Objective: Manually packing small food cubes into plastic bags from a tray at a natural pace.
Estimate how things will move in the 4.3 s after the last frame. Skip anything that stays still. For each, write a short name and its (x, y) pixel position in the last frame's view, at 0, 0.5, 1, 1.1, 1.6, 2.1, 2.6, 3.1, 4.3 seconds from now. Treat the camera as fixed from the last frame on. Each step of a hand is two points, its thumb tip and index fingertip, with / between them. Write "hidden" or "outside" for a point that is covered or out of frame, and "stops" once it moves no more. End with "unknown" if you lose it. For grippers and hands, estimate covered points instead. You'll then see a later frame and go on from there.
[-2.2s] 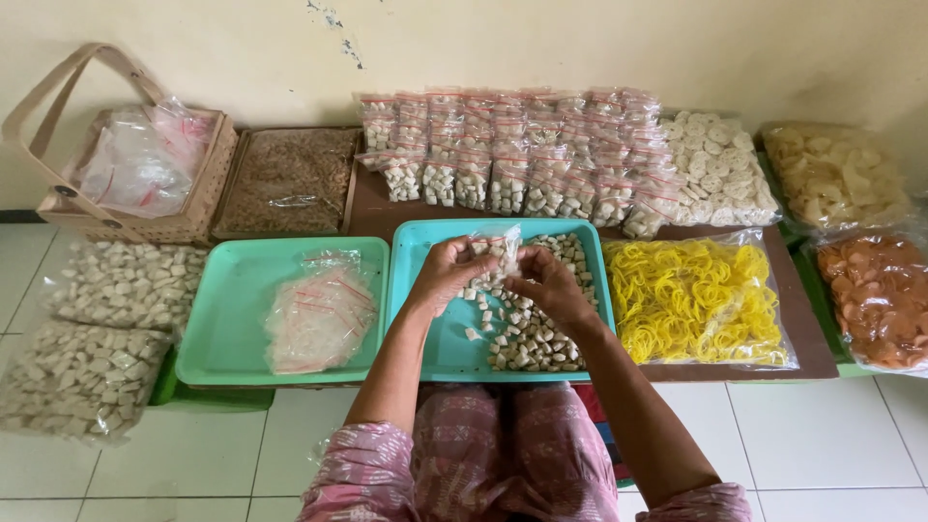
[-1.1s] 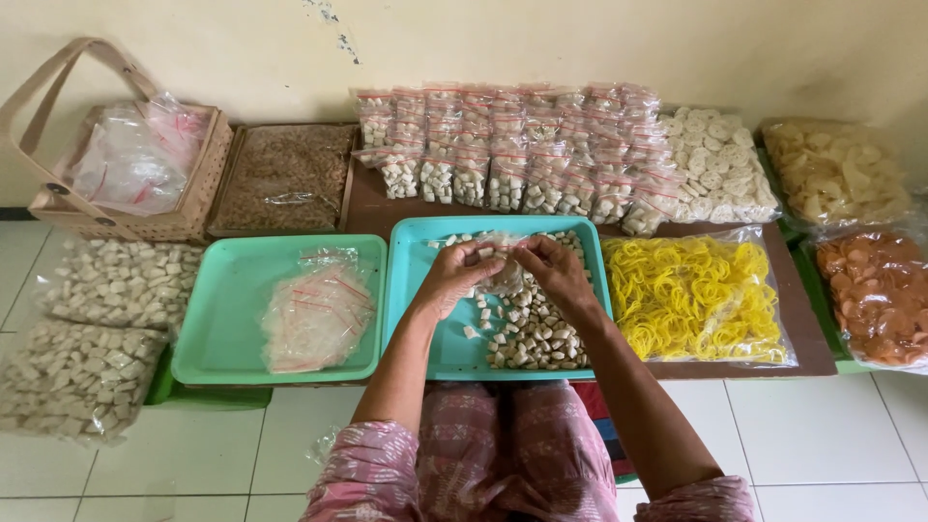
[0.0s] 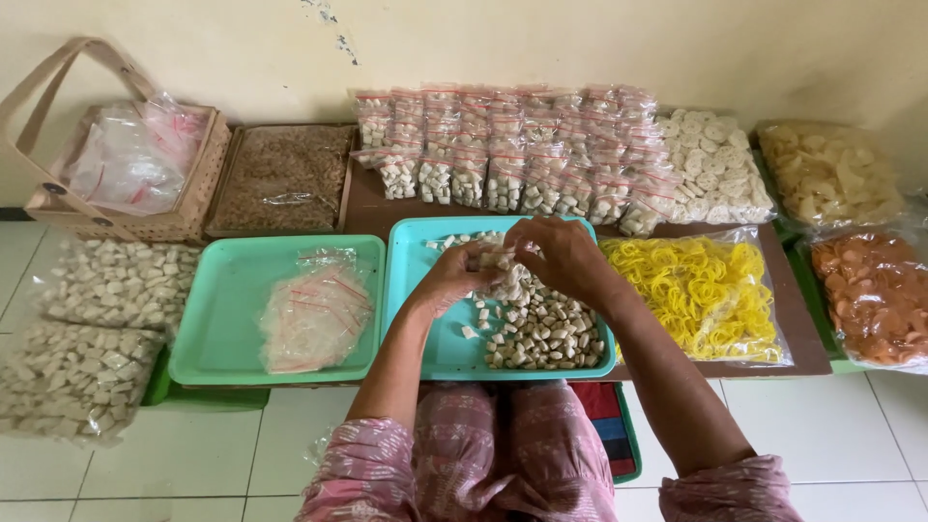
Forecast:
small clear zip bag of food cubes: (497, 265) (501, 270) (501, 273) (497, 272) (496, 278) (489, 271) (439, 249) (310, 178) (349, 158)
left hand: (507, 276)/(506, 253) (505, 280)/(508, 255) (500, 257)/(510, 251) (499, 251)/(509, 247) (495, 246)/(502, 247) (510, 299)/(497, 284) (433, 278)/(416, 252) (396, 284)/(381, 256) (459, 297)/(456, 284)
right hand: (517, 256)/(508, 242) (521, 256)/(519, 247) (518, 258)/(520, 252) (519, 254)/(517, 245) (514, 258)/(516, 254) (517, 268)/(521, 257) (468, 232)/(469, 220) (328, 159)/(333, 161) (363, 144)/(345, 133)

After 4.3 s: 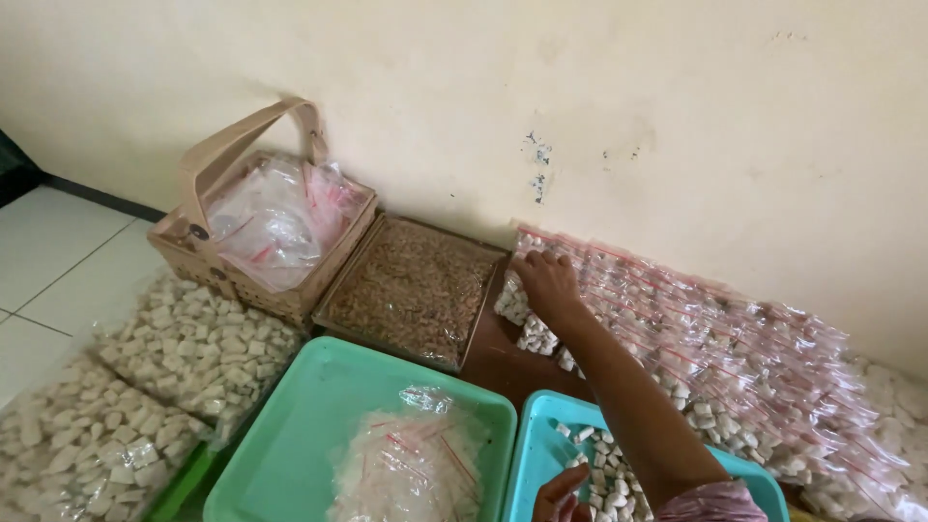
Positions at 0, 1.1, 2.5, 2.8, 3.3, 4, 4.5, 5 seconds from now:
left hand: (590, 498)/(581, 472) (579, 511)/(581, 479) (587, 513)/(590, 478) (586, 511)/(589, 479) (591, 521)/(593, 491) (408, 493)/(413, 451) (413, 484)/(396, 453) (405, 502)/(398, 500)
right hand: (527, 281)/(514, 266) (508, 319)/(521, 307) (577, 360)/(558, 347) (583, 376)/(566, 361) (620, 389)/(598, 379) outside outside outside

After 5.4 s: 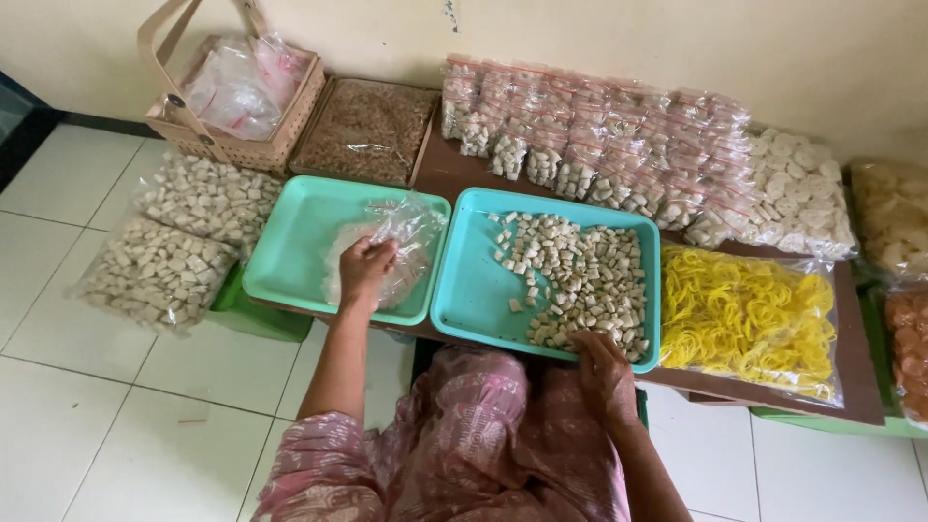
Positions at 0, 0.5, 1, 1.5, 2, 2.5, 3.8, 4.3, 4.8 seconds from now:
small clear zip bag: (402, 232) (551, 294) (554, 318) (553, 336) (552, 333) (555, 330) (479, 219) (519, 221) (567, 228)
left hand: (396, 248)/(392, 243) (543, 322)/(533, 310) (551, 318)/(543, 313) (549, 345)/(542, 335) (545, 334)/(541, 332) (549, 333)/(540, 336) (453, 221)/(461, 223) (498, 216)/(516, 210) (550, 227)/(558, 232)
right hand: (582, 346)/(570, 338) (569, 306)/(582, 277) (572, 329)/(587, 292) (563, 345)/(558, 334) (557, 357)/(555, 350) (575, 342)/(572, 339) (509, 232)/(492, 227) (548, 252)/(543, 248) (576, 216)/(579, 207)

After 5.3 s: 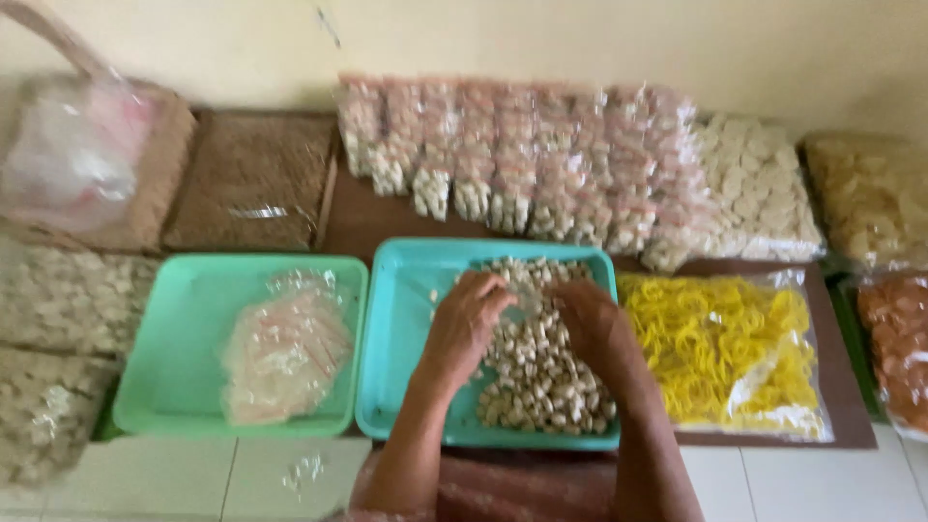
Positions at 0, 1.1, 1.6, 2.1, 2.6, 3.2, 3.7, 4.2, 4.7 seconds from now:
small clear zip bag: (522, 300) (533, 310) (526, 300) (539, 307) (523, 301) (509, 323) (515, 328) (476, 288) (467, 280)
left hand: (498, 306)/(511, 309) (508, 316)/(522, 322) (497, 299)/(512, 300) (514, 304)/(521, 314) (496, 296)/(509, 303) (498, 303)/(507, 310) (502, 306)/(509, 314) (451, 288)/(462, 286) (445, 280)/(457, 282)
right hand: (558, 308)/(551, 299) (544, 299)/(544, 291) (571, 314)/(564, 300) (549, 297)/(559, 288) (550, 304)/(548, 293) (524, 301)/(519, 297) (534, 317)/(530, 316) (540, 282)/(520, 260) (485, 332)/(484, 327)

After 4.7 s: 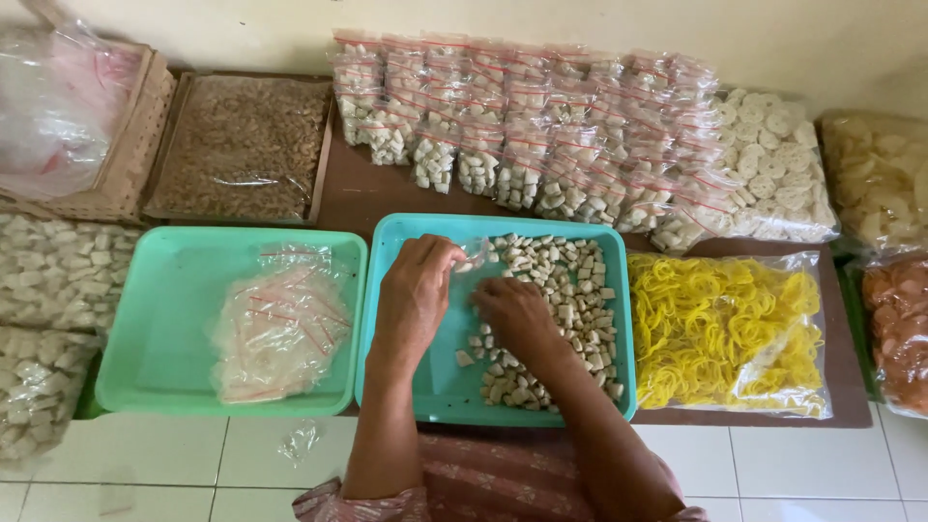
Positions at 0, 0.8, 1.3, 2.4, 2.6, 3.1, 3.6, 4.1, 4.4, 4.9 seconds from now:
small clear zip bag: (471, 258) (496, 267) (511, 268) (496, 265) (463, 256) (419, 234) (454, 251) (510, 281) (507, 276) (499, 273)
left hand: (446, 257)/(460, 260) (470, 273)/(486, 274) (479, 278)/(494, 283) (469, 273)/(483, 272) (446, 265)/(460, 262) (404, 246)/(420, 245) (441, 258)/(454, 260) (490, 283)/(503, 291) (487, 276)/(501, 284) (484, 276)/(495, 281)
right hand: (481, 309)/(481, 304) (555, 294)/(560, 287) (537, 261)/(530, 252) (518, 272)/(506, 259) (511, 270)/(499, 255) (414, 280)/(420, 255) (509, 288)/(503, 286) (524, 274)/(527, 258) (553, 265)/(535, 255) (546, 306)/(539, 286)

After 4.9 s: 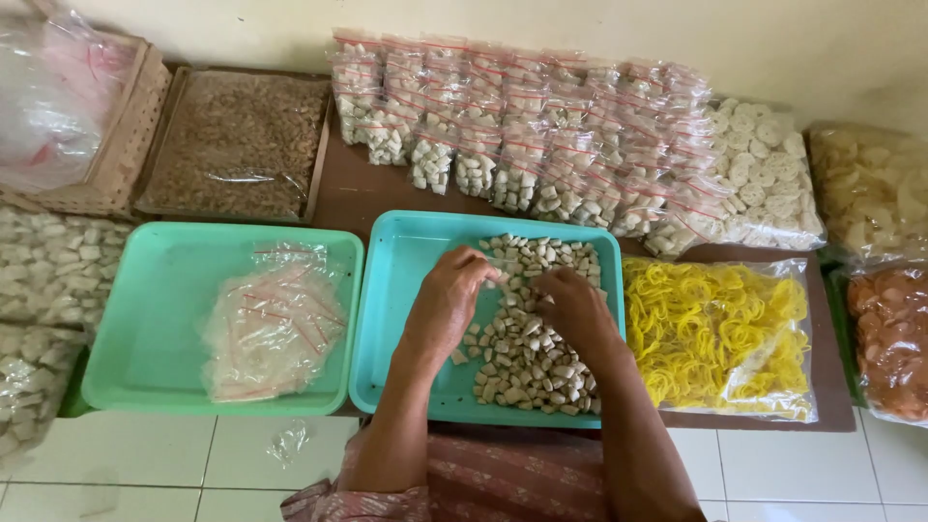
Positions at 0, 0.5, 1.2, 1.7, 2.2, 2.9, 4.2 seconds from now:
right hand: (541, 307)/(534, 287) (527, 282)/(525, 259) (540, 282)/(523, 277) (543, 268)/(525, 255) (523, 287)/(516, 274) (523, 266)/(531, 255) (510, 267)/(514, 258)

